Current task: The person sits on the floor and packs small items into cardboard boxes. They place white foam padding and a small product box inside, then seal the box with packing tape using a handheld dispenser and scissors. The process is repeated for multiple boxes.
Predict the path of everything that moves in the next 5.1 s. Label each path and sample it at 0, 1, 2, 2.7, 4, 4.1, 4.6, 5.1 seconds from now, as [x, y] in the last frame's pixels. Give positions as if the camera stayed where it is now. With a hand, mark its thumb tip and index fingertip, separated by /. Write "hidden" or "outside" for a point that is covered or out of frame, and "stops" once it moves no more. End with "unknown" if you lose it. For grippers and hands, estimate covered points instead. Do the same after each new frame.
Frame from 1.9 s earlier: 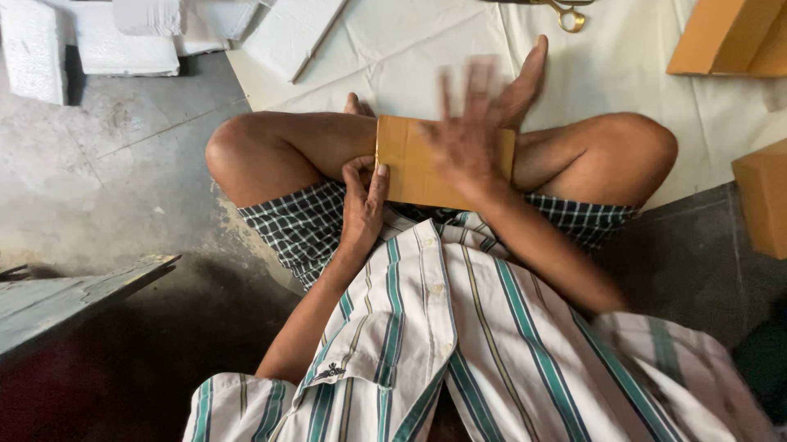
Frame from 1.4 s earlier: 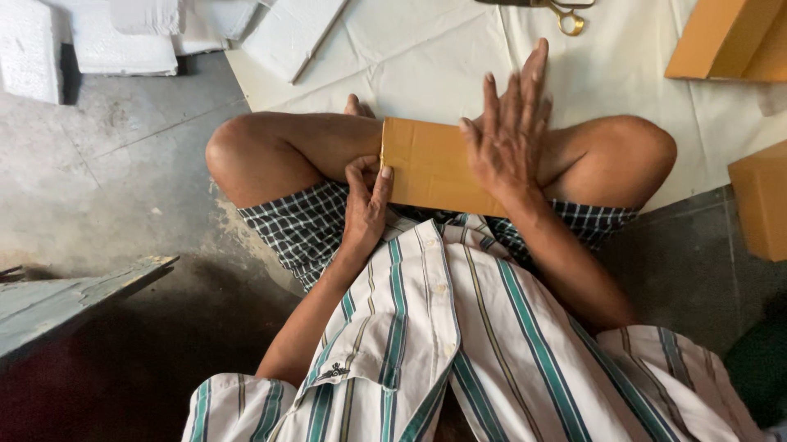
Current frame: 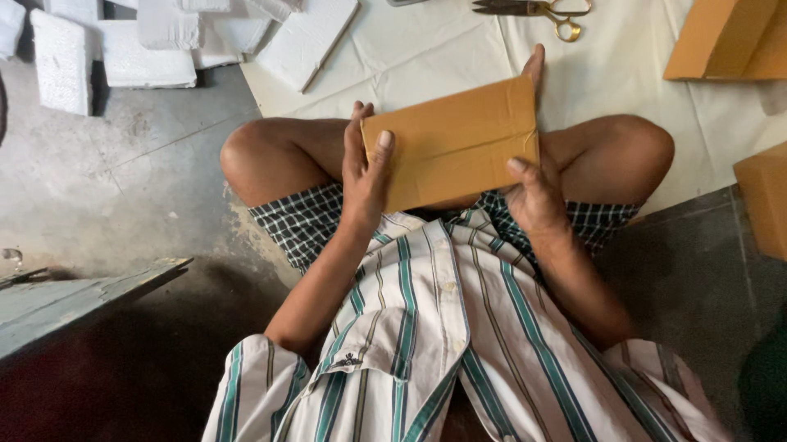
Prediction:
sealed brown cardboard box: [451, 144] [523, 201] outside stops
open brown cardboard box: [730, 39] [730, 39] [730, 39] outside [392, 28] [390, 30] [399, 49] [399, 49]
left hand: [388, 141]/[365, 111] [516, 223]/[474, 133] [386, 99]/[373, 81] [395, 91]/[381, 68] [367, 28]/outside [359, 19]/outside outside outside
right hand: [519, 164]/[507, 120] [568, 217]/[591, 189] [623, 106]/[648, 79] outside [409, 96]/[417, 81] [407, 87]/[418, 64] [483, 38]/[479, 31] [520, 7]/[519, 6]

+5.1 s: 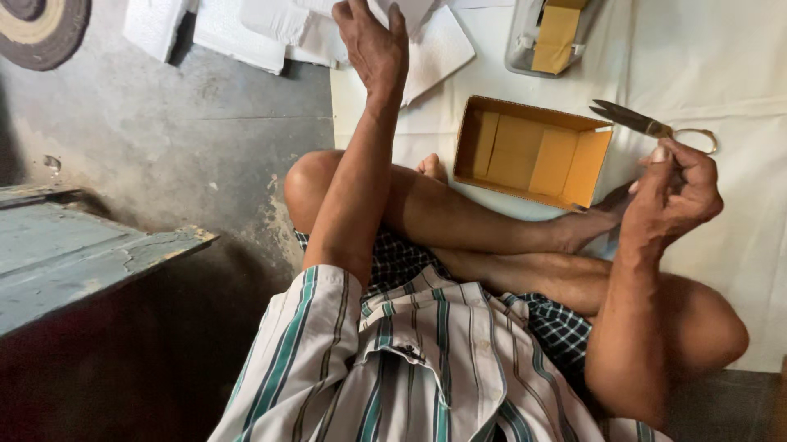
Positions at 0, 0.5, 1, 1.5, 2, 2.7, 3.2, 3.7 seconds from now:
open brown cardboard box: [531, 152] [531, 152] [531, 152] [531, 152] [531, 152] [531, 152] [551, 149] [550, 149]
white foam sheet: hidden hidden hidden hidden [502, 60] [587, 149] [555, 146] [544, 149]
left hand: [389, 11]/outside [342, 12]/[326, 11] outside outside [435, 50]/[446, 43] [509, 138]/[504, 133] [492, 130]/[485, 98] [514, 137]/[522, 109]
right hand: [661, 153]/[660, 151] [678, 157]/[676, 155] [662, 160]/[661, 156] [664, 164]/[660, 160] [661, 148]/[650, 137] [629, 180]/[639, 168] [572, 177]/[597, 169] [557, 160]/[574, 185]

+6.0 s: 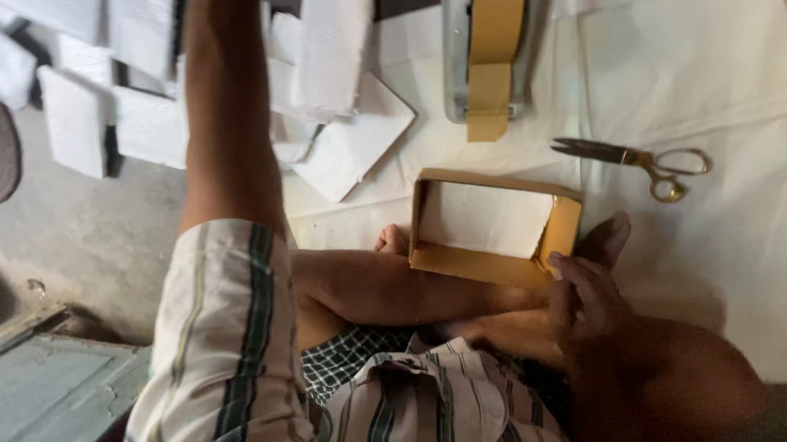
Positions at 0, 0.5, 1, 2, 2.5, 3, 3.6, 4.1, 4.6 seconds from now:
open brown cardboard box: [494, 230] [494, 230] [483, 226] [482, 231] [463, 204] [455, 189] [471, 175] [472, 201] [470, 166]
small black product box: hidden [267, 83] [525, 274] [513, 241] [486, 213] [459, 198] [466, 182] [469, 196] [469, 196]
right hand: [561, 272]/[559, 257] [571, 235]/[587, 220] [556, 239]/[557, 224] [558, 234]/[562, 217] [533, 208]/[535, 199] [509, 190]/[517, 174] [487, 168]/[454, 147] [479, 196]/[470, 163] [477, 199]/[462, 158]

